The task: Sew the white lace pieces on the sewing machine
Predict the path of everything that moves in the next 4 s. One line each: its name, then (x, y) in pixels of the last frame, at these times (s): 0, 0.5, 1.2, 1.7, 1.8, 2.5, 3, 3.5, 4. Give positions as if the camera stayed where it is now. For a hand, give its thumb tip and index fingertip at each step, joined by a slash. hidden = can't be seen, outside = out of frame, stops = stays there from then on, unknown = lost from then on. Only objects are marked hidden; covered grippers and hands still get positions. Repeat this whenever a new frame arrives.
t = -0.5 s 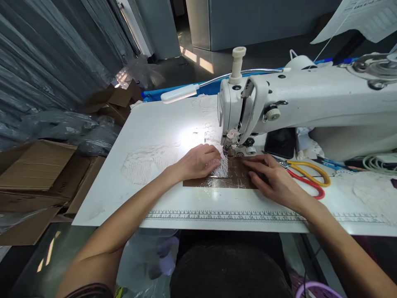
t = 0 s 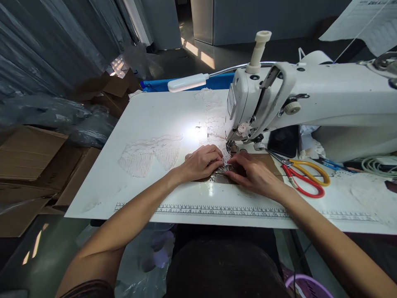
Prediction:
white lace piece: (221, 158) (221, 155) (221, 155) (221, 156) (221, 155) (218, 151) (218, 151) (218, 150) (216, 147)
left hand: (225, 165)/(222, 165) (223, 162)/(226, 160) (224, 169)/(225, 168) (223, 170)/(222, 173) (223, 174)/(223, 174) (218, 178)/(225, 172) (221, 175)/(227, 164) (223, 171)/(227, 156) (224, 170)/(228, 152)
right hand: (230, 172)/(228, 166) (235, 174)/(223, 165) (241, 160)/(232, 155) (238, 164)/(228, 158) (238, 165)/(227, 159) (236, 165)/(226, 160) (237, 164)/(227, 156) (237, 164)/(228, 155) (245, 146)/(239, 151)

